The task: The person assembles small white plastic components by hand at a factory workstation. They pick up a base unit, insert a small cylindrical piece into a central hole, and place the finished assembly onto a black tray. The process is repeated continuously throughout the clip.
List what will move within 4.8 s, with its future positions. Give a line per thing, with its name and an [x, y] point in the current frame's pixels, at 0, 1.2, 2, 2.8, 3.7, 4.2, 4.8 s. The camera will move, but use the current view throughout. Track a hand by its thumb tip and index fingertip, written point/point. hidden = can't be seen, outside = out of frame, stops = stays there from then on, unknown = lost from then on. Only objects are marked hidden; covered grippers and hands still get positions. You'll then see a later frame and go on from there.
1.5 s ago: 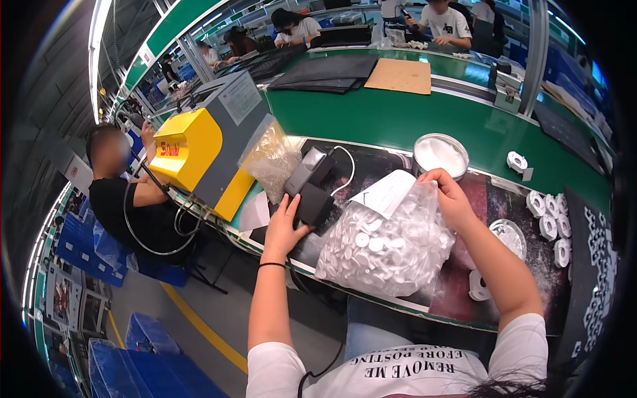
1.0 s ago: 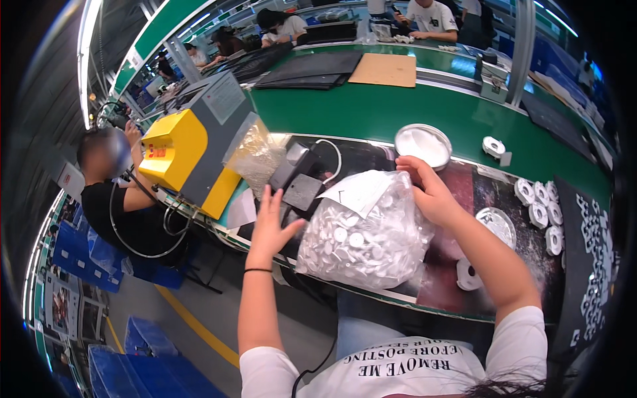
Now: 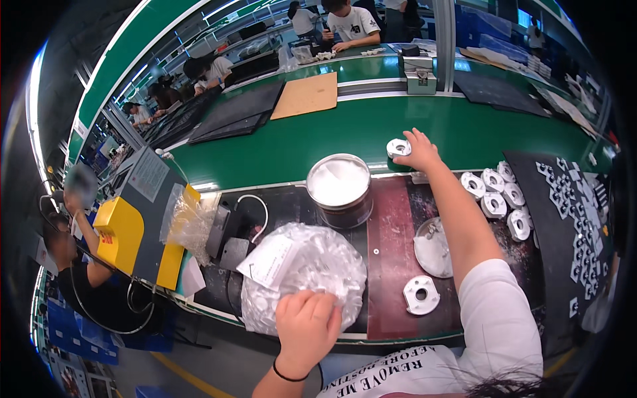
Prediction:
clear bag of white plastic pins: [303, 277] [305, 279] [304, 280] [332, 274] [315, 256] [305, 286] [293, 284]
round white plastic base: [399, 149] [396, 195] stops
flat square metal plate: [419, 177] hidden [468, 227] [593, 314] hidden hidden hidden
left hand: [336, 309]/[334, 302] [333, 306]/[333, 299] [330, 307]/[329, 299] [330, 298]/[322, 290] [310, 290]/[294, 280] [329, 302]/[321, 303] [324, 314]/[317, 316]
right hand: [398, 164]/[406, 134] [405, 215]/[390, 178] [452, 262]/[466, 185] unknown

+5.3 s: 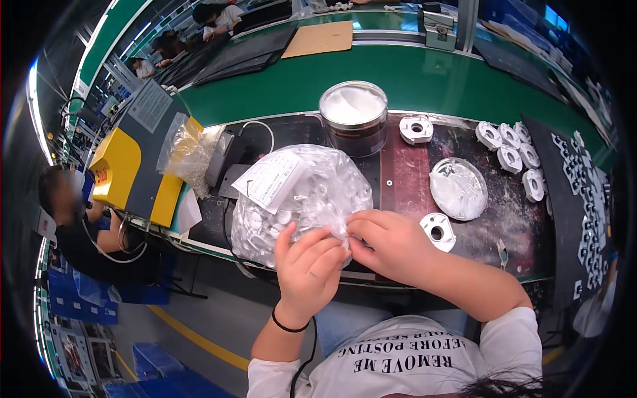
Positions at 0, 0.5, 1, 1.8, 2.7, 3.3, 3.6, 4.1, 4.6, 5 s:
dark power bank with white cord: [219, 159] [219, 159] [219, 159] [219, 159] [219, 159] [219, 159] [219, 159] [219, 159] [230, 148] [223, 149]
left hand: [344, 251]/[340, 252] [342, 249]/[344, 240] [340, 249]/[341, 242] [332, 242]/[330, 239] [345, 251]/[345, 245] [341, 263]/[347, 261] [337, 263]/[339, 263] [274, 246]/[256, 232] [247, 161]/[215, 149] [239, 158]/[213, 159]
right hand: [354, 243]/[355, 232] [359, 244]/[360, 236] [360, 245]/[359, 236] [341, 240]/[348, 233] [365, 220]/[346, 208] [363, 184]/[357, 189] [375, 177]/[360, 177] [374, 231]/[362, 218] [380, 216]/[370, 202] [368, 199]/[361, 188]

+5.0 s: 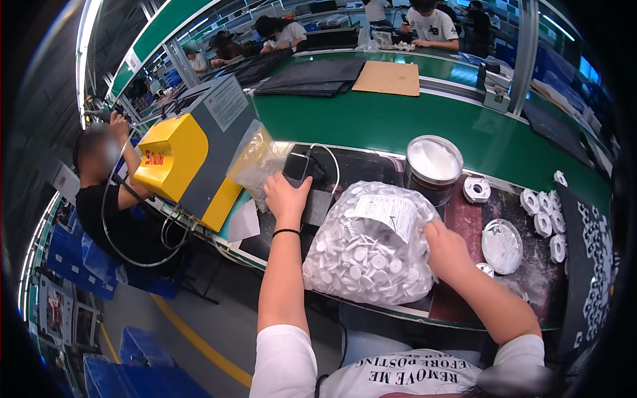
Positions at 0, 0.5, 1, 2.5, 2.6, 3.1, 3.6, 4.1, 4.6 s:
clear bag of white plastic pins: [370, 244] [362, 234] [361, 233] [368, 216] [374, 217] [368, 211] [375, 217] [379, 216] [380, 217]
dark power bank with white cord: [296, 168] [277, 145] [266, 156] [262, 163] stops
small clear bag of screws: [259, 163] [257, 157] [274, 179] stops
round white plastic base: [560, 178] [560, 178] [560, 178] [560, 178] [560, 178] [560, 178] [560, 178] [513, 156] [504, 142]
left hand: [309, 180]/[281, 174] [285, 158]/[259, 145] [270, 168]/[249, 151] [335, 259]/[337, 226] [352, 267]/[358, 236] [397, 250]/[387, 235] [399, 258]/[400, 245] [402, 266]/[410, 252] [403, 283]/[405, 272]
right hand: [430, 245]/[427, 234] [414, 226]/[408, 211] [411, 226]/[407, 213] [460, 211]/[455, 202] [474, 221]/[467, 211] [409, 238]/[406, 227] [433, 232]/[424, 208] [506, 172]/[504, 161] [492, 154]/[505, 140]

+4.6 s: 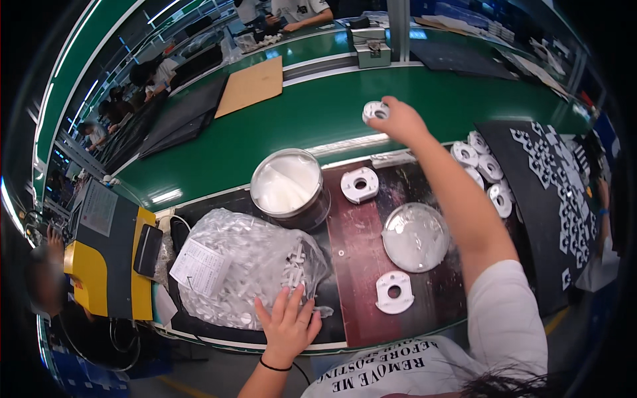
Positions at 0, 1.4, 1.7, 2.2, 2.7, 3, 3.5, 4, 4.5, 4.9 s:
round white plastic base: [375, 112] [495, 237] [497, 241] stops
square metal plate with black lens: [565, 279] [565, 279] [565, 279] [567, 278] [565, 274] [482, 313] [390, 314] [398, 294] stops
left hand: [314, 313]/[311, 304] [387, 312]/[381, 282] [380, 314]/[379, 284] [375, 313]/[377, 285] [377, 313]/[376, 283] [403, 329]/[403, 313] [384, 323]/[378, 319] [404, 318]/[381, 277] stops
right hand: [371, 127]/[387, 100] [510, 228]/[506, 219] [513, 234]/[512, 227] [558, 287]/[571, 277] [556, 284]/[569, 272] [482, 329]/[492, 296] [400, 326]/[400, 305] [410, 309]/[406, 292] stops

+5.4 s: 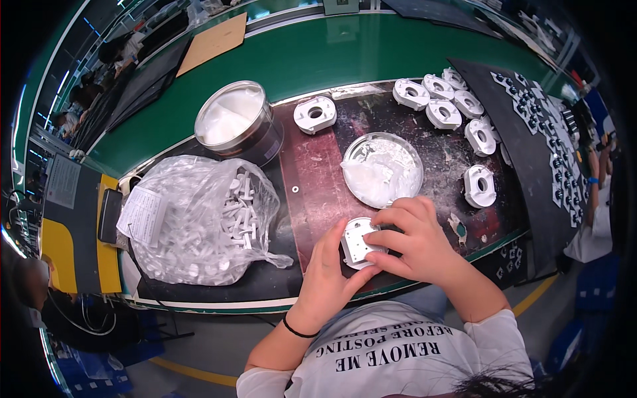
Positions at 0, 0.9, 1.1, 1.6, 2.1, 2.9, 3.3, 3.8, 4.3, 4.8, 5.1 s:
white plastic pin with round head: hidden hidden hidden [237, 218] [394, 267] [441, 178] [431, 167] [429, 170] [429, 172] [433, 177] [427, 199]
left hand: [373, 270]/[342, 219] [250, 225]/[243, 209] [250, 220]/[244, 211] [236, 209]/[232, 213] [359, 279]/[353, 273] [334, 272]/[336, 264] stops
right hand: [375, 255]/[374, 241] [401, 238]/[398, 230] [408, 233]/[405, 227] [411, 238]/[411, 229] [378, 286]/[373, 256] [438, 192]/[432, 177] [427, 182]/[425, 170] [433, 187]/[425, 176] [434, 190]/[424, 175] [431, 194]/[428, 176] [420, 215]/[418, 202]

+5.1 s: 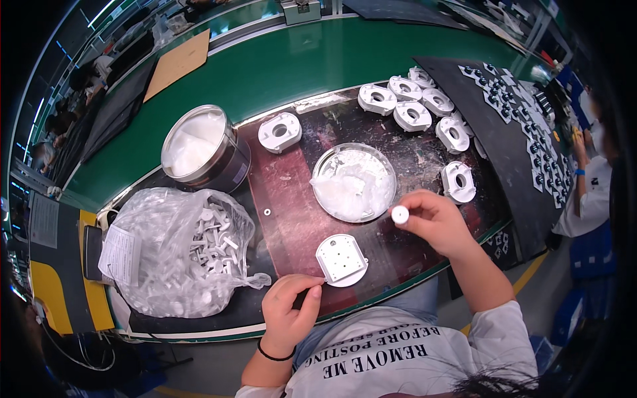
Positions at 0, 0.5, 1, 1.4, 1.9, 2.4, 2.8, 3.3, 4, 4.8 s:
round white plastic base: [280, 132] [280, 132] [280, 132] [280, 132] [280, 132] [280, 132] [283, 131] [314, 257] [333, 263] hidden
round white plastic base: [342, 261] [338, 263] [331, 265] [330, 266] [331, 255] [293, 71] [310, 63] stops
square metal plate with black lens: [341, 259] [337, 262] [330, 265] [329, 267] [332, 255] [294, 66] [313, 55] [313, 55] [313, 55] hidden
white plastic pin with round head: [400, 214] [321, 247] [318, 246] [317, 248] [320, 233] [287, 56] [302, 48] [302, 48] [302, 48] hidden
left hand: [318, 288]/[317, 280] [354, 288]/[309, 240] [354, 286]/[312, 240] [355, 286]/[315, 238] [349, 278]/[306, 212] [292, 91]/[254, 69] [292, 149]/[271, 113] [318, 272]/[311, 236] [312, 274]/[298, 243] unknown
right hand: [398, 223]/[393, 210] [344, 244]/[340, 234] [346, 240]/[341, 229] [351, 244]/[344, 226] [433, 232]/[431, 216] [432, 239]/[427, 231] [433, 242]/[429, 235] [437, 247]/[435, 240] [474, 225]/[473, 216] [528, 181]/[540, 188]

